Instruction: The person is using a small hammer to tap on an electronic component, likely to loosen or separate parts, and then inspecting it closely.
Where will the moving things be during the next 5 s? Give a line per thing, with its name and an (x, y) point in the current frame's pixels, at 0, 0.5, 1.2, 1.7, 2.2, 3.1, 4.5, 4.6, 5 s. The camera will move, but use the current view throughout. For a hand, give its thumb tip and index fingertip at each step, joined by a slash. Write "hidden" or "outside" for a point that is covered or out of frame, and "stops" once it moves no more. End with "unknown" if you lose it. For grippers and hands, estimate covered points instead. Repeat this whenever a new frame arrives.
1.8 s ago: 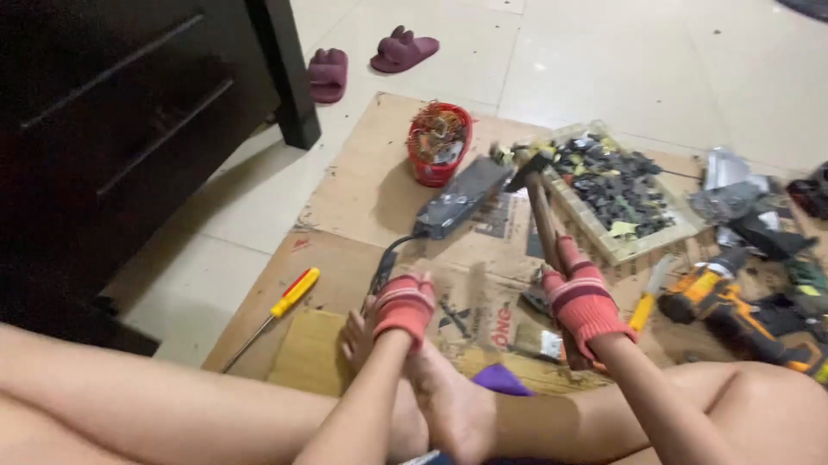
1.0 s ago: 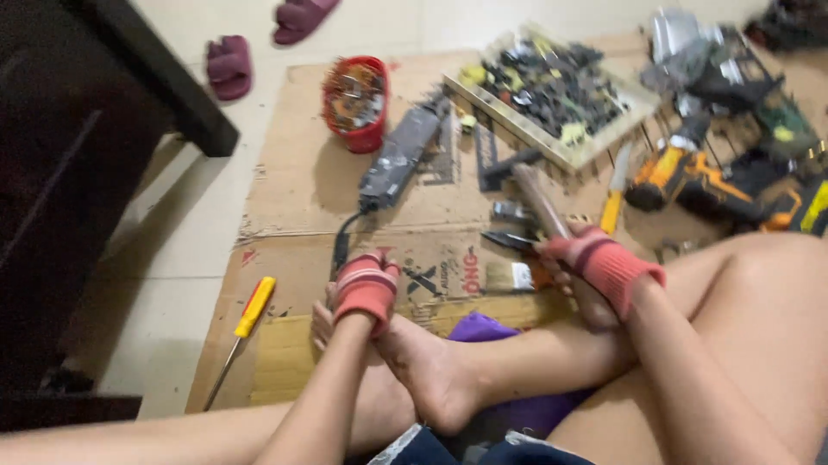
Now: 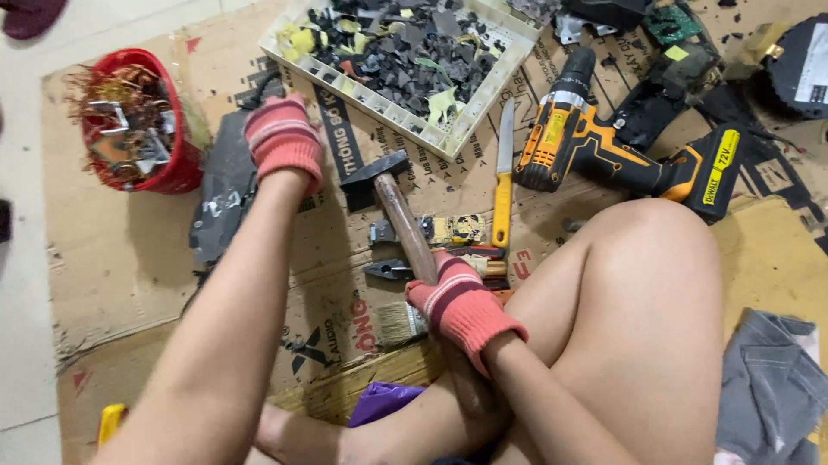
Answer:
small hammer with wooden handle: (422, 262) (404, 293) stops
small black and yellow electronic component: (310, 154) (312, 234) (300, 256) (313, 233) (319, 196) (374, 140) (327, 182) (332, 180) (341, 174)
left hand: (342, 122)/(327, 111) (305, 224)/(296, 217) (296, 257)/(302, 246) (286, 231)/(289, 239) (294, 183)/(313, 187) (304, 221)/(310, 223) (343, 179)/(323, 174) (352, 186)/(330, 166) (344, 169)/(333, 158)
right hand: (407, 288)/(424, 276) (331, 257)/(319, 192) (311, 283)/(278, 261) (300, 257)/(298, 225) (301, 214)/(303, 211) (378, 106)/(372, 130) (321, 166)/(326, 170) (330, 158)/(334, 173) (320, 158)/(338, 193)

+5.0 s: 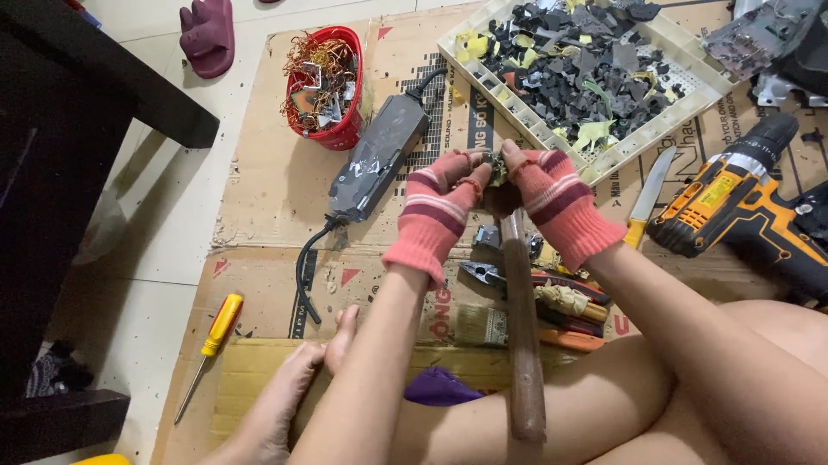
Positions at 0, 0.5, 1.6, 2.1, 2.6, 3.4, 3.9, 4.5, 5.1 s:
small black and yellow electronic component: (494, 167) (502, 162) (517, 145) (546, 142) (527, 146) (507, 147) (511, 150) (501, 140) (488, 162)
left hand: (504, 163)/(492, 150) (508, 156)/(503, 139) (476, 140)/(472, 136) (522, 145)/(521, 123) (529, 143)/(520, 150) (488, 148)/(495, 147) (511, 142)/(508, 123) (509, 154)/(501, 133) (488, 171)/(488, 156)
right hand: (484, 145)/(484, 182) (502, 139)/(501, 177) (536, 119)/(514, 150) (537, 142)/(522, 151) (522, 154)/(521, 164) (502, 151)/(508, 136) (490, 163)/(494, 154) (493, 142)/(502, 139) (496, 148)/(502, 167)

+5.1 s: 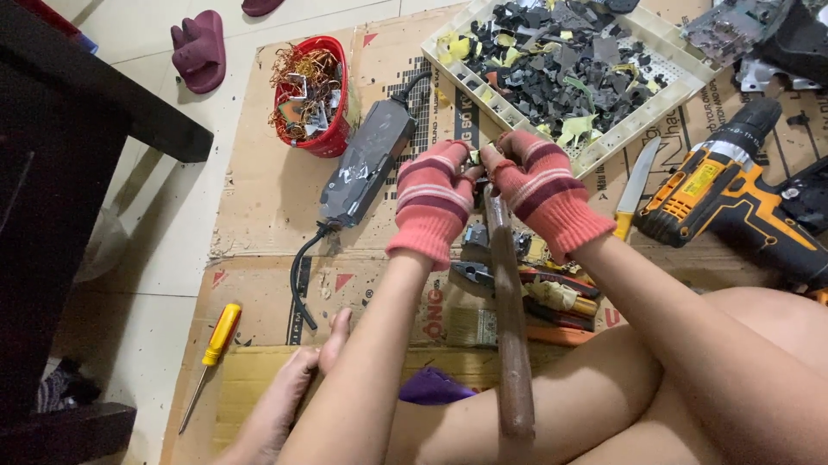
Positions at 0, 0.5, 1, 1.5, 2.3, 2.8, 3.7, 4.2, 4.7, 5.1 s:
small black and yellow electronic component: (476, 160) (476, 168) (472, 164) (482, 154) (472, 155) (477, 163) (462, 194) (453, 205) (461, 199) (441, 198)
left hand: (477, 170)/(477, 155) (491, 180)/(479, 138) (488, 169)/(482, 136) (496, 158)/(486, 125) (486, 154)/(480, 142) (480, 151)/(478, 137) (481, 200)/(476, 181) (448, 197)/(452, 188) (464, 197)/(476, 180) (440, 198)/(453, 173)
right hand: (483, 147)/(490, 165) (529, 123)/(522, 136) (482, 160)/(475, 162) (499, 148)/(478, 158) (475, 155)/(480, 160) (485, 143)/(489, 160) (481, 204)/(463, 209) (458, 192)/(461, 212) (473, 175)/(465, 187) (513, 143)/(548, 86)

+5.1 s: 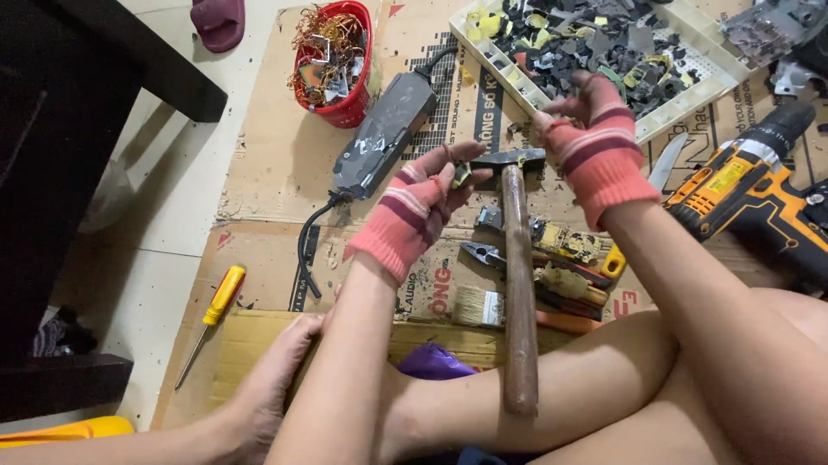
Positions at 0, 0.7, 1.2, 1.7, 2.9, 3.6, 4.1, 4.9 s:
small black and yellow electronic component: (462, 174) (471, 162) (472, 170) (478, 157) (482, 170) (484, 171) (490, 165) (478, 158)
left hand: (461, 174)/(476, 149) (465, 159)/(472, 137) (473, 161)/(477, 143) (510, 152)/(486, 166) (494, 175)/(491, 171) (493, 179)/(500, 156) (493, 172)/(498, 154) (467, 158)/(476, 171)
right hand: (539, 125)/(581, 69) (471, 175)/(480, 164) (475, 162)/(481, 177) (492, 147)/(508, 161) (487, 162)/(501, 171) (504, 160)/(483, 177) (489, 144)/(490, 162) (486, 149)/(482, 159)

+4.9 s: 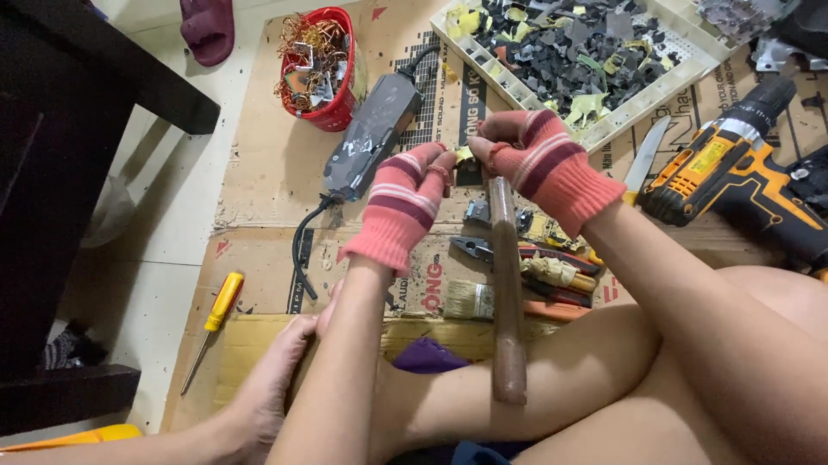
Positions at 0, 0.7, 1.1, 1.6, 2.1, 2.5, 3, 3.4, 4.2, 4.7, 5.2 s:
small black and yellow electronic component: (462, 155) (462, 143) (457, 139) (451, 146) (451, 146) (448, 139) (453, 145) (463, 139) (471, 130) (468, 134) (335, 132)
left hand: (451, 156)/(461, 168) (451, 146)/(454, 145) (456, 150)/(457, 143) (463, 144)/(443, 149) (464, 149)/(447, 152) (449, 158)/(444, 143) (451, 158)/(441, 143) (464, 154)/(453, 144) (489, 143)/(475, 123) (463, 129)/(465, 121) (324, 122)/(330, 136)
right hand: (469, 146)/(467, 156) (472, 119)/(468, 122) (465, 123)/(465, 116) (464, 144)/(466, 145) (469, 138)/(469, 140) (461, 132)/(457, 143) (469, 148)/(472, 154) (480, 137)/(478, 139) (490, 126)/(472, 139) (474, 129)/(469, 144) (554, 56)/(559, 72)

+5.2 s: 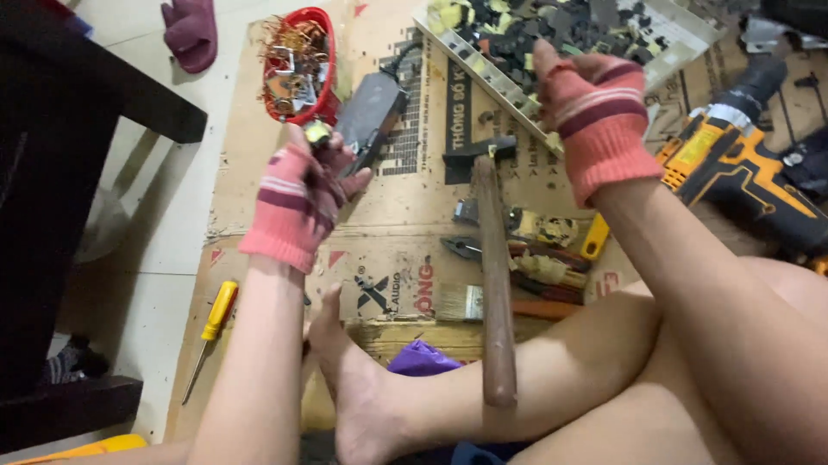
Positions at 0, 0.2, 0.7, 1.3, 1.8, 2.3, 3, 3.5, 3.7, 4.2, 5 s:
small black and yellow electronic component: (317, 134) (348, 139) (420, 147) (444, 152) (462, 128) (436, 127) (441, 151) (440, 159) (440, 160) (423, 168) (436, 165)
left hand: (305, 125)/(312, 138) (324, 131)/(354, 135) (415, 153)/(417, 132) (463, 154)/(445, 133) (475, 146)/(451, 115) (435, 142)/(426, 115) (431, 162)/(439, 143) (451, 157)/(448, 156) (443, 157)/(446, 164) (431, 172)/(427, 175) (436, 172)/(440, 160)
right hand: (536, 45)/(543, 61) (569, 65)/(582, 54) (432, 146)/(434, 153) (444, 127)/(445, 142) (467, 83)/(464, 125) (463, 114)/(462, 123) (456, 150)/(461, 147) (457, 155)/(457, 151) (462, 158)/(457, 162) (437, 168)/(437, 167) (465, 164)/(451, 162)

